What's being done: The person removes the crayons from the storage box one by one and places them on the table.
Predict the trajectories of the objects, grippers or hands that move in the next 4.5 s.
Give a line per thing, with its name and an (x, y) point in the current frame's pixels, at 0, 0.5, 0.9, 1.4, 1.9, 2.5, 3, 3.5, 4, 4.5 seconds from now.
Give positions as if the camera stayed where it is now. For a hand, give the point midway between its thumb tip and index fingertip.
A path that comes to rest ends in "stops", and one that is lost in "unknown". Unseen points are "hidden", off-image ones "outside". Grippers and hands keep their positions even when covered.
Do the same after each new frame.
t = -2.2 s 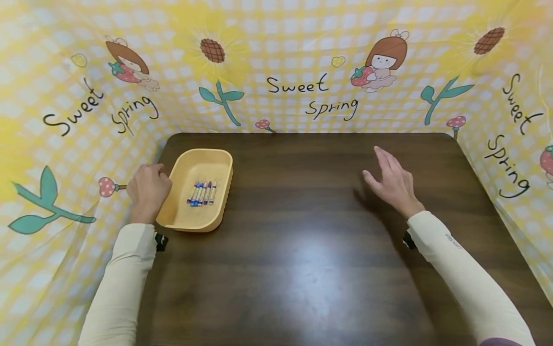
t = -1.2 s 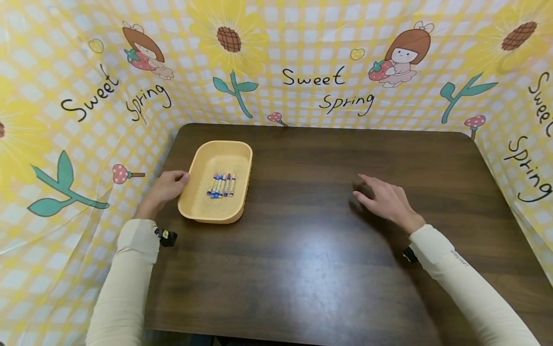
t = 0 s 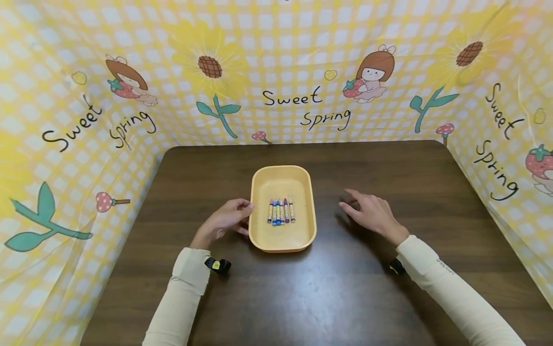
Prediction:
right hand: (332, 197) (324, 189) (296, 187) (284, 200) (287, 204) (284, 207) (283, 209) (284, 210) (286, 210) (281, 199)

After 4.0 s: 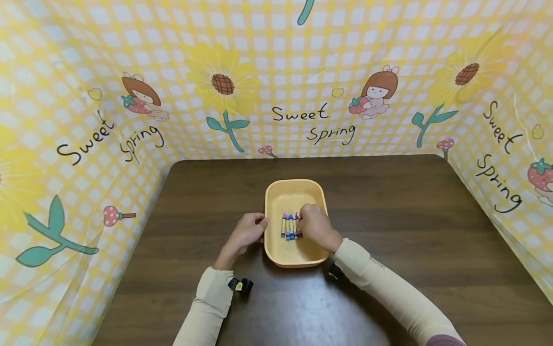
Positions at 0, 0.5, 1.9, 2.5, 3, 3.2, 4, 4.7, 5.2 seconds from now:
white crayon: hidden (305, 215) (337, 210) (359, 213) (375, 214) (383, 215) (396, 220) (394, 227) (392, 229)
right hand: (296, 222) (290, 211) (325, 204) (347, 206) (363, 209) (371, 209) (383, 215) (380, 222) (378, 224)

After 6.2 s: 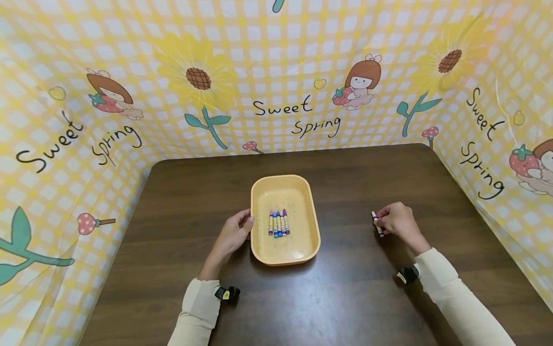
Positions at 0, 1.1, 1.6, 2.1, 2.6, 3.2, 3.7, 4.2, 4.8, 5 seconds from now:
right hand: (364, 221) (369, 209) (363, 204) (354, 200) (340, 199) (325, 199) (312, 199) (298, 197) (287, 199) (283, 200)

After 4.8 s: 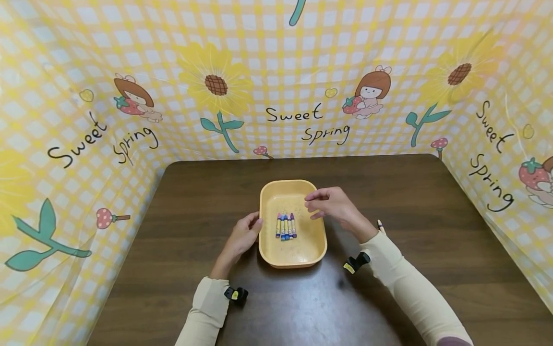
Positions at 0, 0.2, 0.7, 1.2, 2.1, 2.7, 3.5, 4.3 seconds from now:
right hand: (296, 202) (292, 203) (282, 209) (279, 214) (284, 216) (286, 219) (283, 223) (284, 225)

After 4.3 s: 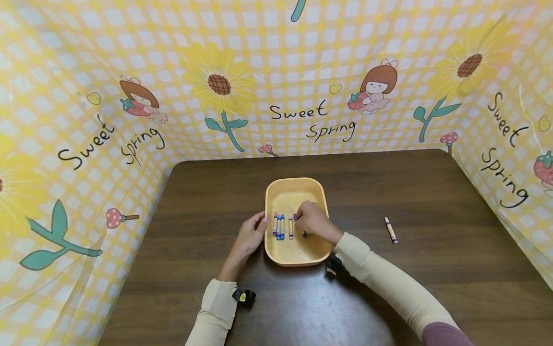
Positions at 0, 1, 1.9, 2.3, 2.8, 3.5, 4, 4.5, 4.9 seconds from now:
purple crayon: (301, 226) (309, 212) (346, 203) (362, 204) (383, 209) (399, 224) (398, 228) stops
right hand: (289, 224) (294, 205) (334, 196) (348, 196) (370, 202) (381, 217) (383, 224) stops

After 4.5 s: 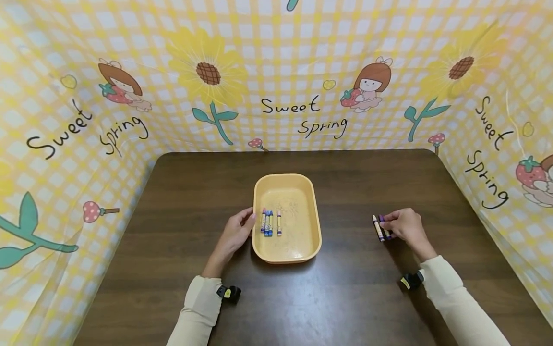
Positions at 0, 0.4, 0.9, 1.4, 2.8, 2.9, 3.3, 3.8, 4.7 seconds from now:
right hand: (371, 222) (370, 223) (373, 215) (367, 200) (317, 188) (312, 187) (291, 193) (271, 207) (268, 221)

